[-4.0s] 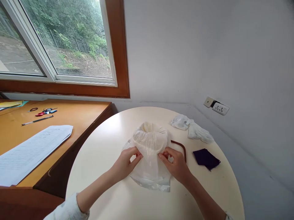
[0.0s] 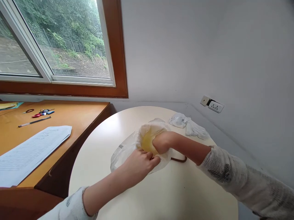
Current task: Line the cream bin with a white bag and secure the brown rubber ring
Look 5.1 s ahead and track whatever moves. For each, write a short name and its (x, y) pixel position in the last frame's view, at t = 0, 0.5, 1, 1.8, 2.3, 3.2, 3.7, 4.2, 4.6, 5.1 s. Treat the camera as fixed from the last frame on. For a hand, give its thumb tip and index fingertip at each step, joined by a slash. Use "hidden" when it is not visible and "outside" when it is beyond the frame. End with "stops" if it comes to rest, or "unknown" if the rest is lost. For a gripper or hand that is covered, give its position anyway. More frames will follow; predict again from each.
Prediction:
small cream bin: (150, 145) (147, 144) (148, 145) (145, 148) (145, 147) (140, 133) (142, 135) (144, 135) (145, 136) (146, 136)
white plastic liner bag: (145, 145) (144, 146) (146, 151) (145, 160) (144, 159) (144, 136) (145, 138) (146, 139) stops
brown rubber ring: (179, 155) (179, 155) (179, 155) (179, 155) (179, 155) (173, 149) (177, 145) (175, 112) (149, 110) (151, 111)
left hand: (145, 163)/(151, 165) (152, 161)/(151, 161) (149, 146)/(139, 153) (149, 158)/(145, 160) (149, 156)/(143, 159) (132, 136)/(135, 126) (140, 135)/(134, 136) unknown
right hand: (156, 152)/(158, 151) (159, 154)/(159, 156) (163, 150)/(160, 150) (143, 150)/(141, 148) unknown

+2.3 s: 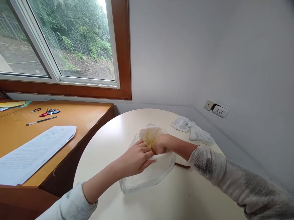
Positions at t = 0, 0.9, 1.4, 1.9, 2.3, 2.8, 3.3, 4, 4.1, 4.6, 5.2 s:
small cream bin: (151, 151) (146, 136) (148, 138) (149, 138) (151, 138) (151, 139) (152, 138) (153, 138) (152, 138) (149, 137) (149, 137)
white plastic liner bag: (151, 164) (150, 140) (151, 142) (152, 143) (154, 143) (154, 144) (154, 143) (156, 142) (156, 143) (152, 142) (152, 142)
brown rubber ring: (182, 161) (178, 154) (181, 151) (181, 117) (156, 116) (158, 117) (158, 118) (160, 119) (161, 120) (157, 115) (146, 121)
left hand: (155, 160)/(149, 163) (138, 138)/(141, 129) (146, 138)/(139, 138) unknown

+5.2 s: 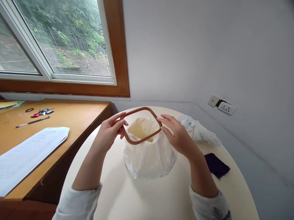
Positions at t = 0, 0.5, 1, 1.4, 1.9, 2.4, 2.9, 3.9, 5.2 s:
brown rubber ring: (141, 125) (140, 127) (142, 121) (145, 113) (147, 133) (145, 125) (145, 127) (144, 129) (144, 132)
left hand: (126, 121)/(127, 113) (126, 118)/(127, 113) (130, 122)/(130, 113) (139, 123)/(135, 111) (132, 123)/(134, 117) (129, 122)/(130, 119) (130, 125)/(131, 123) (130, 129)/(132, 125) (139, 136)/(138, 123)
right hand: (164, 127)/(156, 119) (161, 137)/(156, 129) (164, 125)/(159, 118) (155, 127)/(160, 110) (166, 130)/(155, 117) (163, 124)/(163, 113) (164, 122)/(161, 116) (162, 126)/(157, 121) (148, 138)/(154, 121)

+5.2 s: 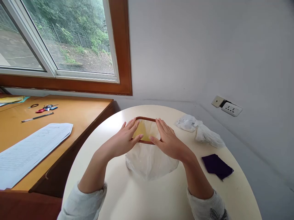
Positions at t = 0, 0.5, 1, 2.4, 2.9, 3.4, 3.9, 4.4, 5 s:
small cream bin: (148, 145) (147, 146) (145, 148) (144, 149) (143, 147) (144, 149) (145, 147) (144, 148) (157, 128)
white plastic liner bag: (150, 155) (150, 155) (148, 156) (146, 157) (145, 155) (146, 158) (148, 155) (145, 153) (157, 132)
brown rubber ring: (147, 130) (147, 131) (144, 134) (144, 134) (142, 130) (144, 131) (144, 131) (144, 133) (158, 119)
left hand: (143, 134)/(141, 121) (142, 135)/(140, 124) (139, 139)/(134, 121) (138, 142)/(133, 121) (137, 138)/(134, 119) (124, 128)/(123, 128) (131, 156)/(131, 150) (139, 162)/(131, 139) (153, 141)/(146, 128)
right hand: (152, 136)/(157, 119) (151, 138)/(157, 120) (153, 138)/(156, 120) (156, 135)/(156, 122) (156, 135)/(157, 123) (163, 141)/(157, 138) (161, 142)/(157, 128) (155, 163)/(156, 144) (162, 142)/(165, 132)

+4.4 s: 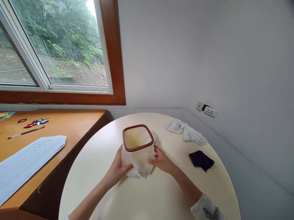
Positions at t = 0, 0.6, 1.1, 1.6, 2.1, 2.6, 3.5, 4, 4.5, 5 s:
small cream bin: (139, 151) (150, 131) (154, 122) (156, 122) (158, 124) stops
white plastic liner bag: (140, 156) (150, 135) (154, 125) (155, 125) (156, 128) stops
brown rubber ring: (138, 137) (150, 123) (155, 115) (156, 115) (158, 116) stops
left hand: (134, 161)/(126, 142) (146, 144)/(140, 133) (150, 134)/(145, 125) (150, 134)/(148, 126) (148, 136)/(143, 127) (138, 175)/(139, 156) unknown
right hand: (148, 161)/(148, 145) (155, 144)/(156, 135) (158, 133)/(159, 127) (160, 134)/(160, 128) unknown

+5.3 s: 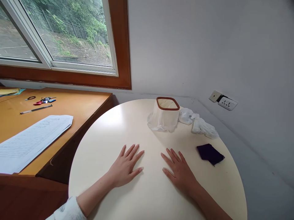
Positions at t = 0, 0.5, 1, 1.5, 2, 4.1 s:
small cream bin: (166, 113) (166, 113) (166, 113) (166, 113) (166, 113) (146, 128)
white plastic liner bag: (164, 117) (164, 117) (164, 117) (164, 117) (164, 117) (149, 135)
brown rubber ring: (168, 104) (168, 104) (168, 104) (168, 104) (168, 104) (146, 117)
left hand: (140, 169)/(144, 152) (140, 159)/(144, 151) (143, 142)/(144, 144) (140, 136)/(137, 139) (138, 133)/(135, 135) (149, 139)/(130, 117)
right hand: (165, 169)/(162, 154) (166, 160)/(162, 152) (165, 149)/(162, 149) (167, 143)/(166, 146) (166, 136)/(167, 141) (152, 128)/(149, 127)

